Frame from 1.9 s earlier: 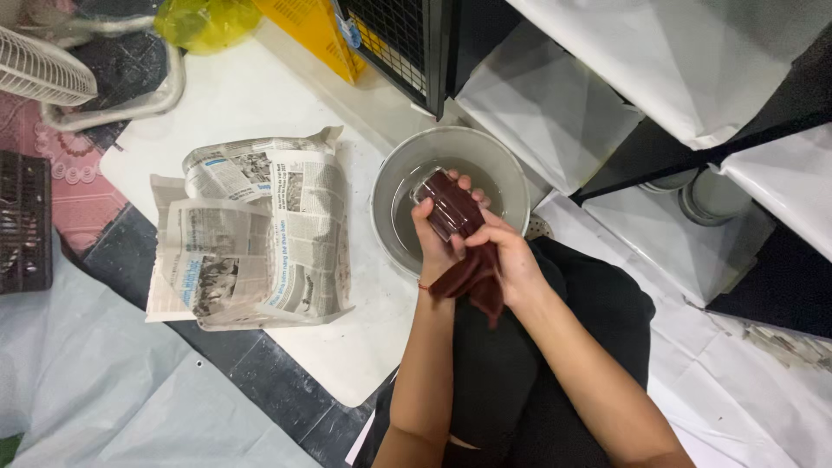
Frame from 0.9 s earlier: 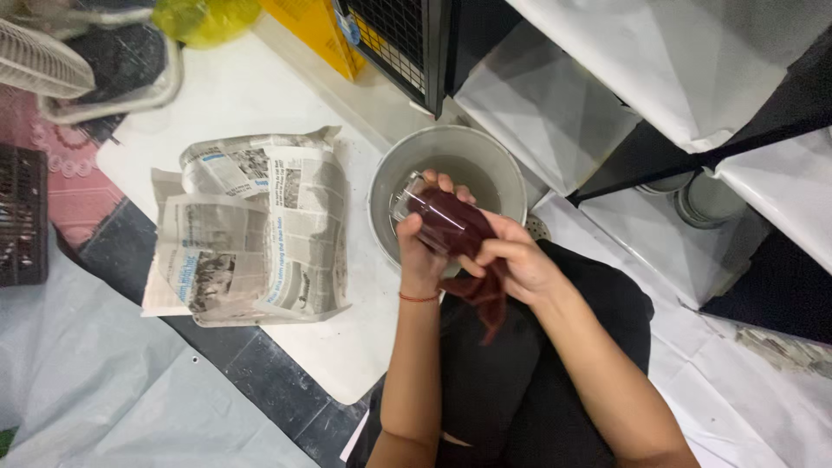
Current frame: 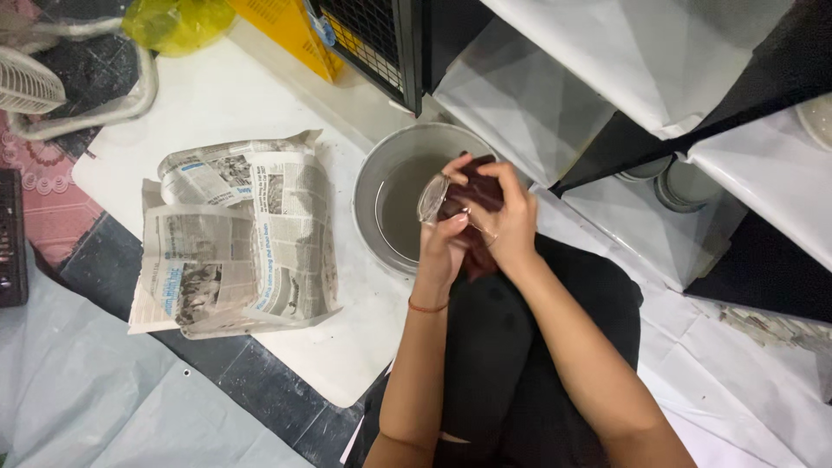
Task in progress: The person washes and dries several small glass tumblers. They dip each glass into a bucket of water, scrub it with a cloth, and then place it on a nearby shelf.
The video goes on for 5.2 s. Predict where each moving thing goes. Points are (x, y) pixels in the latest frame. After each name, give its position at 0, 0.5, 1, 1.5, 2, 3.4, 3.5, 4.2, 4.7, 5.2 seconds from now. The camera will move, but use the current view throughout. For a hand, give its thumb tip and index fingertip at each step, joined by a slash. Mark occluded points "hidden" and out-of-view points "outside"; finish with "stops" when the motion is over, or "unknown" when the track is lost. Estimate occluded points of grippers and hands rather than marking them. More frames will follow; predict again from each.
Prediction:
clear glass tumbler: (450, 208) (424, 212) (447, 197) (450, 221) (467, 192) (548, 18) outside outside outside outside
maroon cloth: (477, 208) (421, 169) (463, 189) (462, 190) (454, 177) (468, 186) (466, 181) (530, 102) (558, 105) (528, 267)
left hand: (458, 214)/(461, 176) (425, 199)/(436, 172) (454, 202)/(421, 158) (442, 187)/(441, 178) (479, 203)/(430, 158) (523, 8)/(540, 0) outside outside (620, 46)/outside (559, 286)/(548, 244)
right hand: (461, 193)/(484, 172) (456, 204)/(450, 190) (473, 198)/(469, 170) (466, 204)/(477, 178) (475, 189)/(485, 169) (477, 189)/(514, 126) (477, 182)/(511, 121) (553, 56)/outside (569, 62)/outside (579, 283)/(585, 220)

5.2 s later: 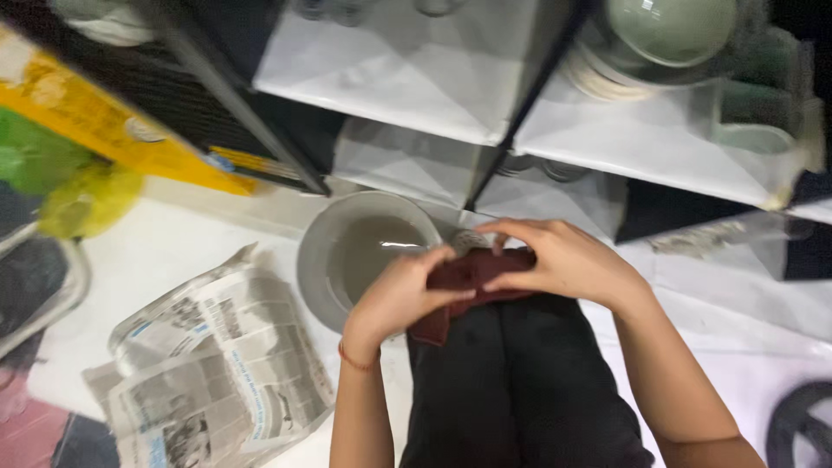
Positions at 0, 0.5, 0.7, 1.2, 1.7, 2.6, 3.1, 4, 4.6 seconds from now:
maroon cloth: (468, 283) (557, 320) (492, 411) stops
clear glass tumbler: hidden hidden hidden (751, 210) (803, 271) (351, 320) (387, 303) (369, 285) (400, 290)
left hand: (477, 299)/(459, 263) (587, 318)/(577, 276) (698, 319)/(711, 282) (707, 262)/(756, 231) (752, 288)/(796, 248) (362, 301)/(343, 285) (398, 303)/(384, 296) (385, 291)/(367, 273) (402, 292)/(410, 290)
right hand: (491, 289)/(476, 231) (631, 295)/(634, 282) (704, 277)/(713, 262) (767, 213)/(772, 210) (803, 279)/(809, 276) (348, 307)/(342, 301) (403, 301)/(388, 294) (373, 291)/(375, 288) (402, 284)/(401, 286)

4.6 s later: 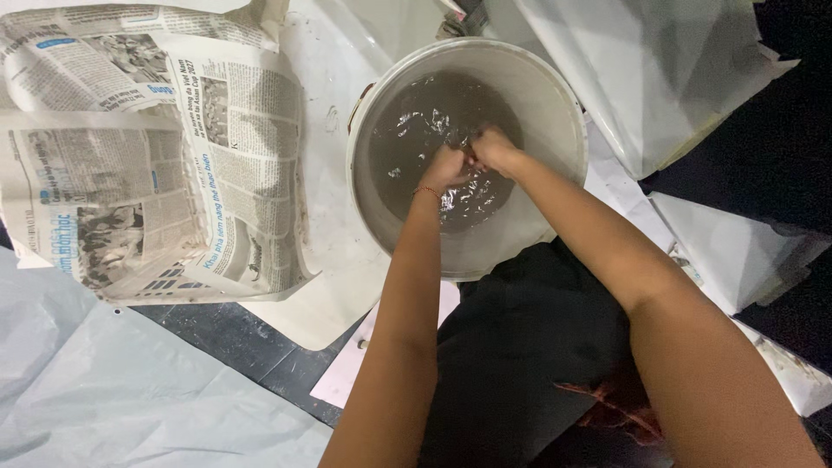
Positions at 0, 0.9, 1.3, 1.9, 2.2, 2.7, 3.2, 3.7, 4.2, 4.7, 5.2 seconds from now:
clear glass tumbler: (464, 147) (454, 139) (457, 152) (454, 138) (439, 141) (434, 159) (447, 149) (453, 154) (426, 154) (426, 158) (438, 147)
left hand: (468, 152)/(475, 153) (449, 153)/(450, 156) (455, 150)/(458, 159) (462, 142)/(440, 119) (416, 120)/(431, 125) (420, 121)/(415, 122) (440, 141)/(431, 148) (439, 132)/(449, 143) (394, 124)/(418, 132) (399, 120)/(413, 124) (424, 123)/(434, 127)
right hand: (471, 141)/(468, 141) (473, 149)/(478, 150) (470, 145)/(474, 151) (469, 128)/(467, 118) (448, 127)/(454, 121) (445, 193)/(447, 164) (475, 159)/(458, 139) (480, 172)/(466, 138) (434, 181)/(422, 163) (431, 172)/(416, 148) (462, 149)/(464, 150)

